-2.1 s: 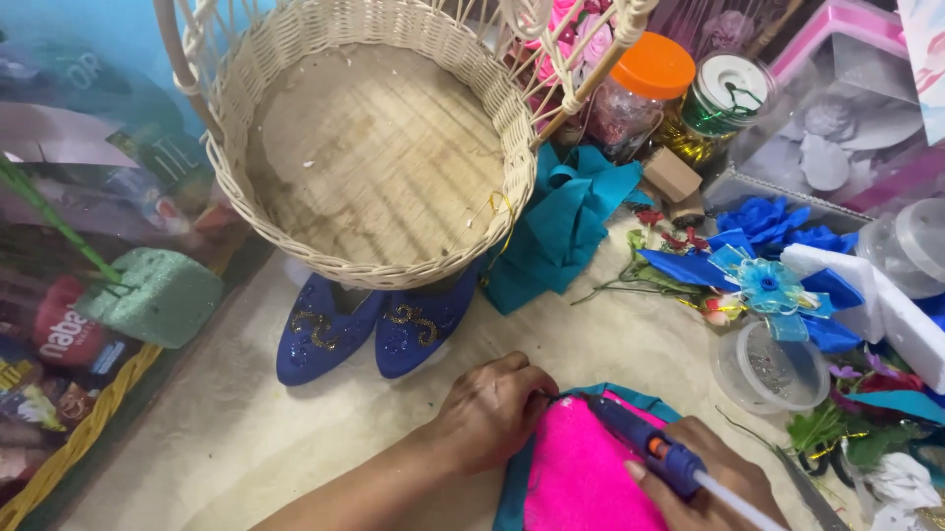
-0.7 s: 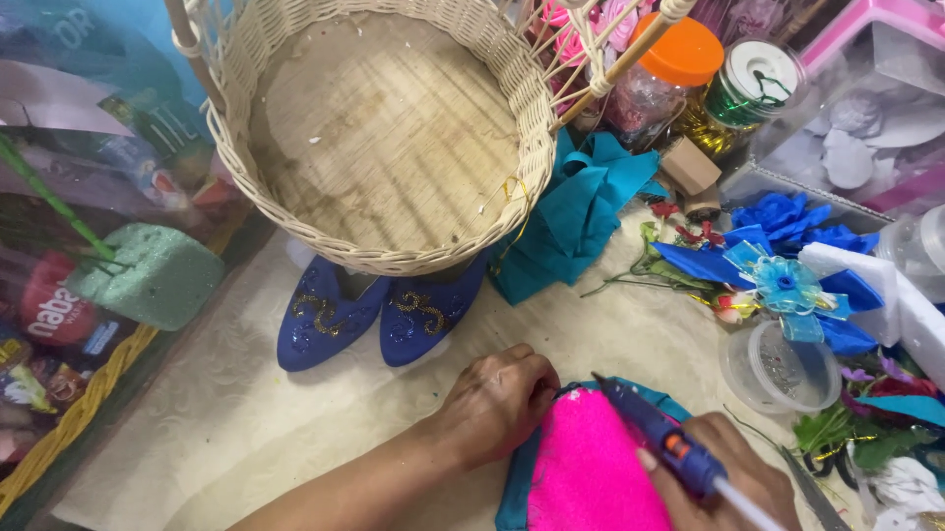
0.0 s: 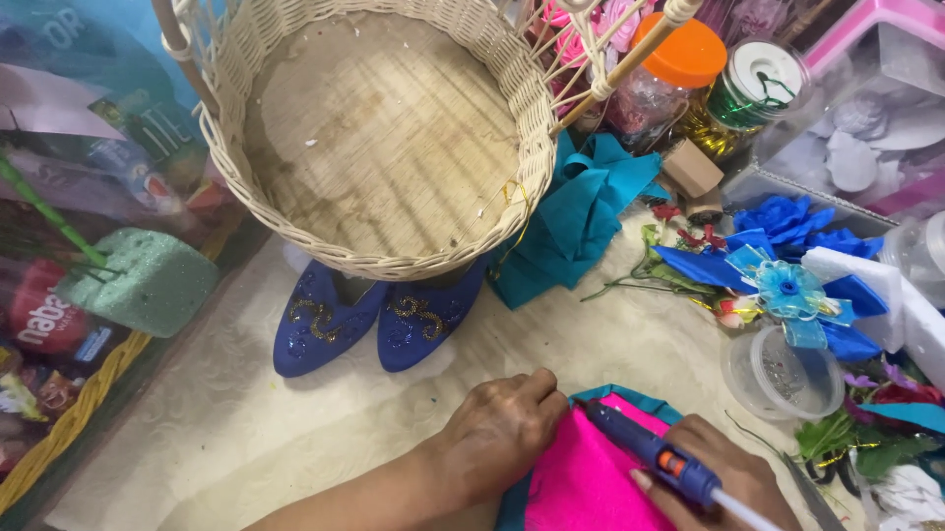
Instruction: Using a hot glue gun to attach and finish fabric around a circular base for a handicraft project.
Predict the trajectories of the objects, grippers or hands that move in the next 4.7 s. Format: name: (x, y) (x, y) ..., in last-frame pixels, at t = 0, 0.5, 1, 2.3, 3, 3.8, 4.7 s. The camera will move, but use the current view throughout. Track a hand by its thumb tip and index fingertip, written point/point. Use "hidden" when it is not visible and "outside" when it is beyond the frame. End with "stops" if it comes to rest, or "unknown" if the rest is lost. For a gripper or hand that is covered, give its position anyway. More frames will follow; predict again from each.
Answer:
blue hot glue gun: (654, 453) (655, 442) (674, 466) (650, 452) (610, 469) (618, 480) (619, 499)
pink circular base with teal fabric edge: (596, 475) (599, 475) (600, 473) (596, 476) (614, 476) stops
left hand: (545, 404)/(548, 415) (544, 410)/(547, 419) (535, 442)/(554, 397) (522, 415)/(527, 412) (513, 408)/(518, 413) (516, 408)/(521, 411) (522, 410)/(524, 412)
right hand: (634, 475)/(650, 461) (638, 467)/(654, 456) (652, 481)/(666, 481) (632, 478)/(647, 466) (603, 488)/(623, 479) (608, 493)/(642, 499) (614, 517)/(644, 515)

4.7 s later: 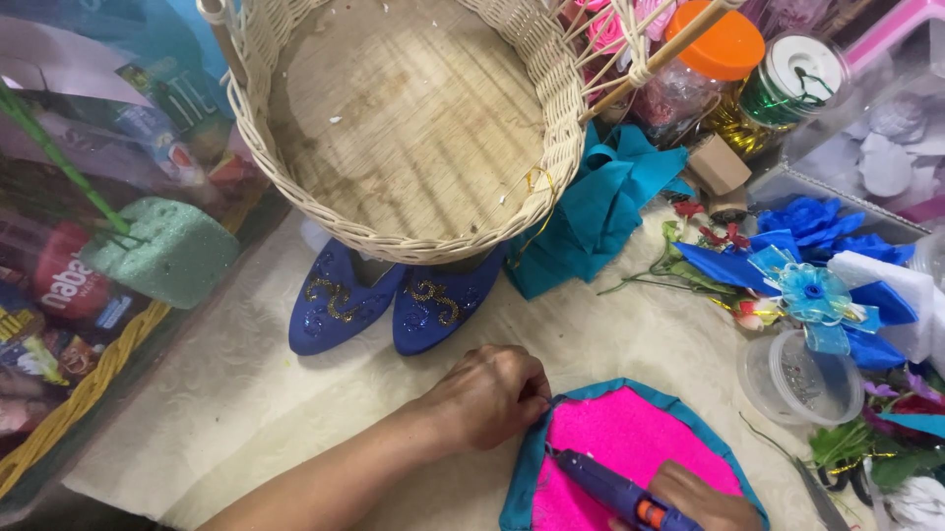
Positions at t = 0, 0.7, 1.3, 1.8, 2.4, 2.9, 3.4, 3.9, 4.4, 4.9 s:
blue hot glue gun: (628, 497) (683, 465) (659, 464) (638, 474) (633, 464) (645, 469) (695, 406) (707, 410) (682, 391) (731, 380)
left hand: (537, 403)/(539, 405) (515, 420)/(530, 429) (529, 436)/(542, 434) (518, 454)/(529, 414) (524, 455)/(536, 439) (528, 451)/(538, 434) (536, 394)/(542, 397) (535, 397)/(541, 401) (537, 407)/(539, 406) (537, 456)/(527, 452)
right hand: (621, 514)/(652, 514) (663, 491)/(692, 482) (643, 496)/(670, 487) (623, 498)/(655, 490) (624, 494)/(653, 477) (637, 495)/(661, 483) (687, 442)/(682, 423) (695, 445)/(684, 424) (678, 425)/(668, 401) (712, 404)/(701, 385)

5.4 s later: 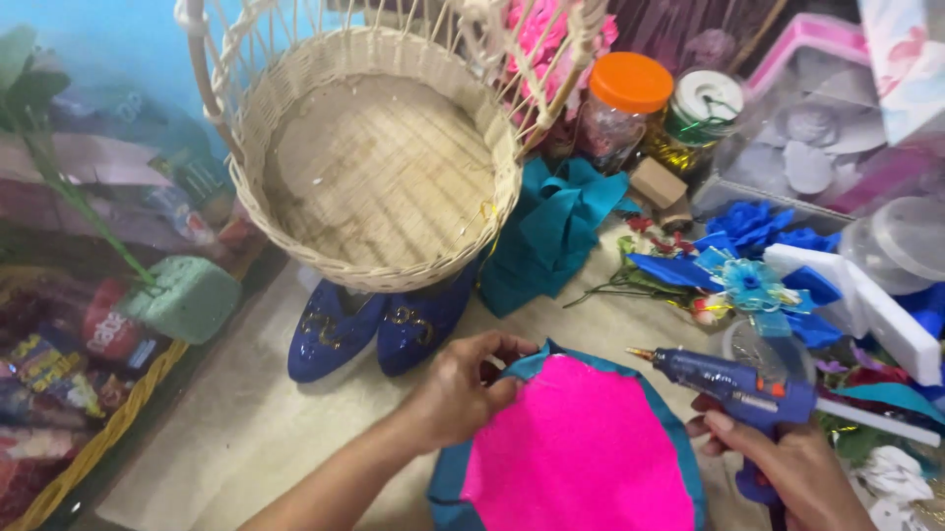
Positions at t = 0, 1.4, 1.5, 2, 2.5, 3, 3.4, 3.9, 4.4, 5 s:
blue hot glue gun: (741, 389) (820, 346) (830, 356) (843, 368) (787, 408) (704, 416) (799, 428) (768, 428) (732, 418) (777, 418)
pink circular base with teal fabric edge: (571, 450) (725, 441) (732, 445) (722, 435) (684, 415) (649, 394) (659, 400) (688, 422) (647, 401) (651, 406)
left hand: (516, 385)/(534, 358) (680, 377)/(735, 356) (673, 376)/(733, 363) (662, 365)/(713, 349) (634, 342)/(671, 313) (623, 304)/(651, 271) (628, 322)/(647, 272) (646, 351)/(684, 293) (625, 318)/(657, 293) (623, 322)/(663, 308)
right hand: (713, 414)/(700, 404) (787, 382)/(779, 403) (793, 386)/(779, 404) (802, 394)/(791, 424) (735, 425)/(773, 375) (700, 444)/(727, 413) (743, 437)/(782, 412) (729, 448)/(761, 432) (744, 441)/(743, 422) (728, 432)/(756, 410)

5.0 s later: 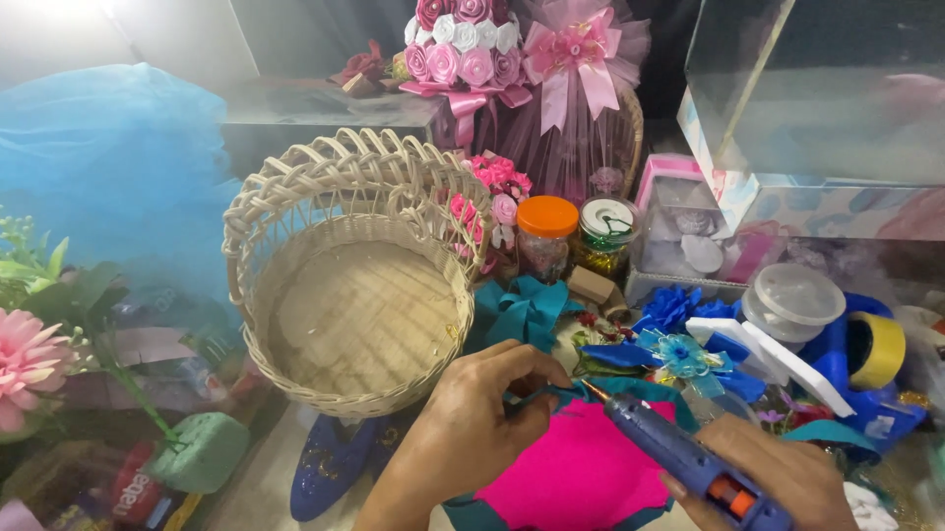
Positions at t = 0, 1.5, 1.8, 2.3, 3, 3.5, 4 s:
blue hot glue gun: (694, 462) (658, 468) (667, 461) (697, 464) (689, 472) (663, 471) (695, 465)
left hand: (541, 400)/(565, 384) (535, 391)/(546, 379) (533, 389)/(544, 377) (536, 398)/(548, 386) stops
right hand: (661, 482)/(679, 459) (660, 483)/(687, 478) (670, 481)/(705, 476) (680, 482)/(688, 469) (691, 477)/(684, 503) (663, 497)/(672, 485) (680, 500)/(692, 473)

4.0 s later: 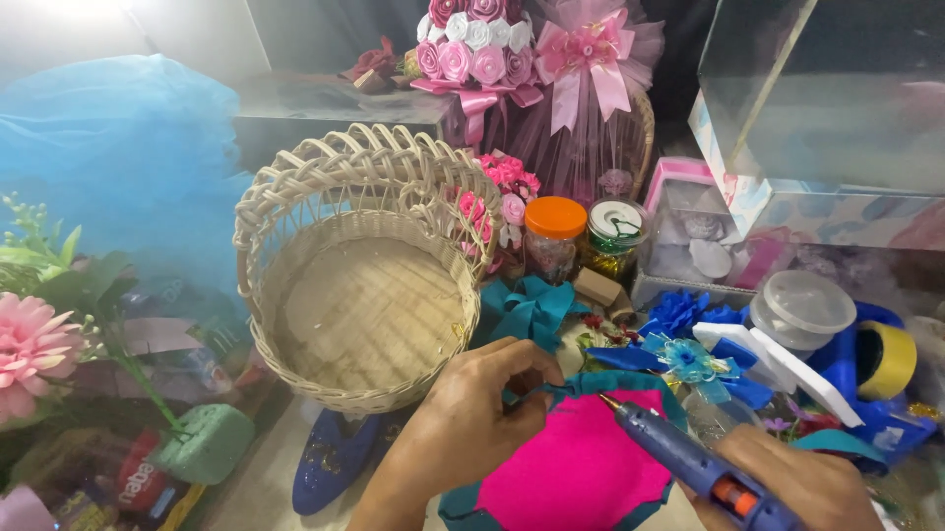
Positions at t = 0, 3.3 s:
pink circular base with teal fabric edge: (570, 460) (666, 448)
left hand: (542, 397)/(555, 385) (546, 433)/(586, 401)
right hand: (685, 504)/(698, 478) outside

